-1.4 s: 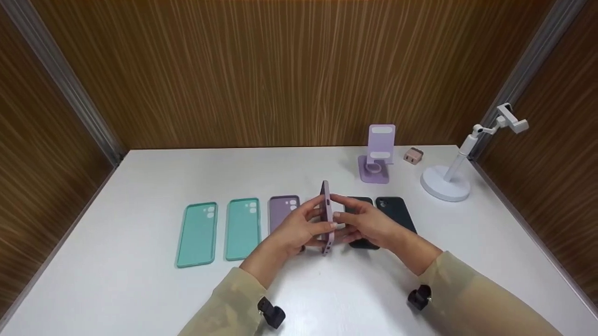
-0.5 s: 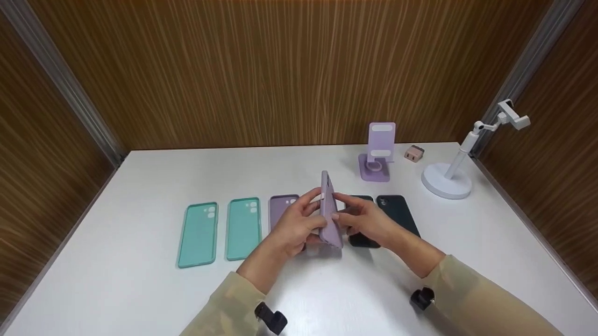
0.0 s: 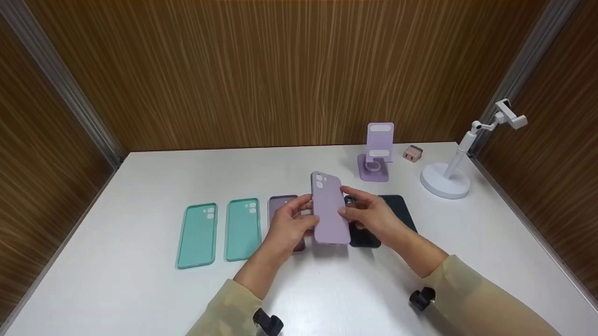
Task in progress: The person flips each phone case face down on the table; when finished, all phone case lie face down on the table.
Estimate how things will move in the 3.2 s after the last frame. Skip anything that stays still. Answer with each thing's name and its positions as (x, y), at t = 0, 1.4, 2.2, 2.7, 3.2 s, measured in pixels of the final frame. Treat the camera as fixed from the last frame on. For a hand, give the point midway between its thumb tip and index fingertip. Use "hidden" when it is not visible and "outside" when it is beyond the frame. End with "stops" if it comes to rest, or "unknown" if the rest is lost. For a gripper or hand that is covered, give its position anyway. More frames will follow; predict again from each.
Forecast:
purple phone case: (330, 208) (327, 217) stops
right hand: (346, 196) (345, 204) (343, 210) stops

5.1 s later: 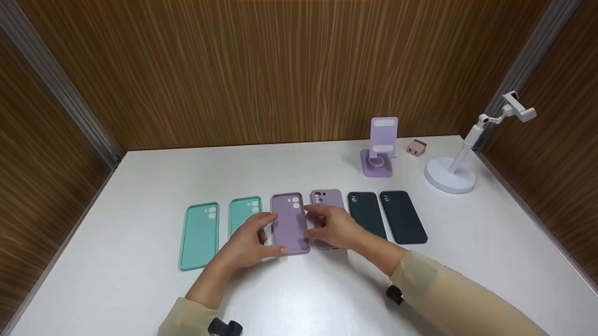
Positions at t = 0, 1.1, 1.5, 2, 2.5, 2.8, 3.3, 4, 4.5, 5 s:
left hand: (287, 230) (286, 233) (286, 232) (285, 232) (285, 232) (285, 231) (285, 232) (287, 224) (299, 228) (299, 223)
right hand: (310, 219) (307, 221) (306, 220) (306, 213) (308, 210) (305, 211) (307, 213) (313, 210) (311, 210) (305, 207)

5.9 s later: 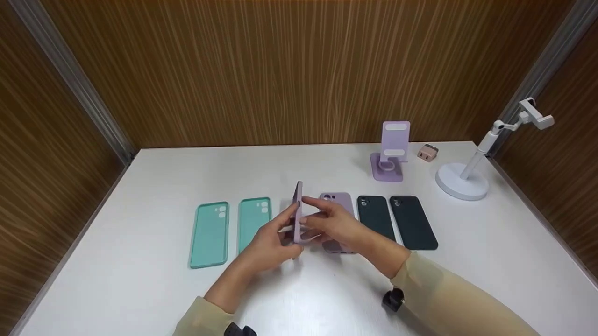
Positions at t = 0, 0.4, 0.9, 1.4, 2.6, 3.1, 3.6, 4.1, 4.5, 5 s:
left hand: (306, 222) (302, 216) (292, 209) (293, 210) (291, 220) (291, 222) (291, 223) (292, 223) (292, 222) (275, 213)
right hand: (306, 207) (305, 209) (309, 208) (318, 204) (317, 210) (316, 212) (316, 214) (316, 215) (317, 212) (314, 209)

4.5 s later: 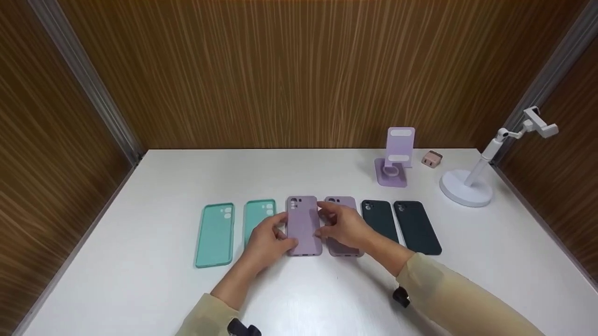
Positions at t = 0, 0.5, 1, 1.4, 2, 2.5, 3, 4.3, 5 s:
left hand: (297, 224) (281, 215) (260, 226) (260, 232) (260, 237) (261, 238) (261, 238) (275, 234) (278, 228)
right hand: (322, 216) (318, 212) (285, 217) (280, 223) (281, 224) (280, 225) (278, 220) (284, 216) (283, 214)

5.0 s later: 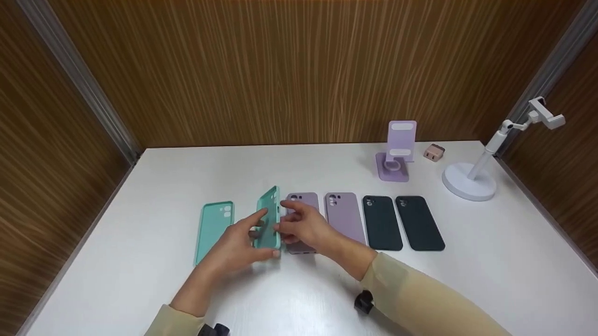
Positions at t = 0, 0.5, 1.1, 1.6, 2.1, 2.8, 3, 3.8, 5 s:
mint green phone case: (268, 220) (265, 220) (263, 220) (260, 220) (258, 214) (261, 210) (263, 211) (261, 218) (262, 222)
left hand: (278, 227) (274, 222) (271, 214) (266, 212) (255, 206) (254, 205) (256, 208) (252, 209) (255, 217)
right hand: (283, 212) (278, 209) (272, 210) (269, 216) (270, 215) (281, 202) (283, 201) (280, 207) (282, 213)

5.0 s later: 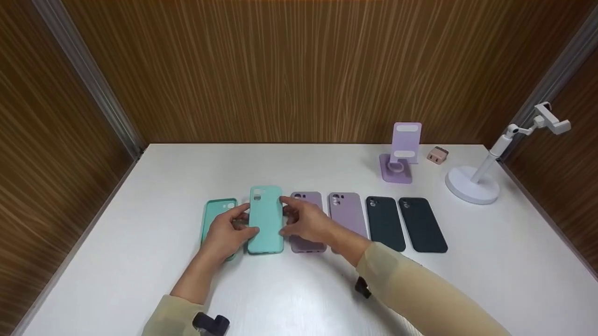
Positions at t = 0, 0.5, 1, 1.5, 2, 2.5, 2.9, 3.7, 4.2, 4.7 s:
left hand: (258, 214) (258, 216) (259, 216) (258, 214) (237, 203) (211, 213) (214, 219) (219, 224) stops
right hand: (286, 212) (286, 214) (286, 213) (286, 213) (280, 204) (249, 216) (240, 218) (240, 226) (240, 228) (239, 232)

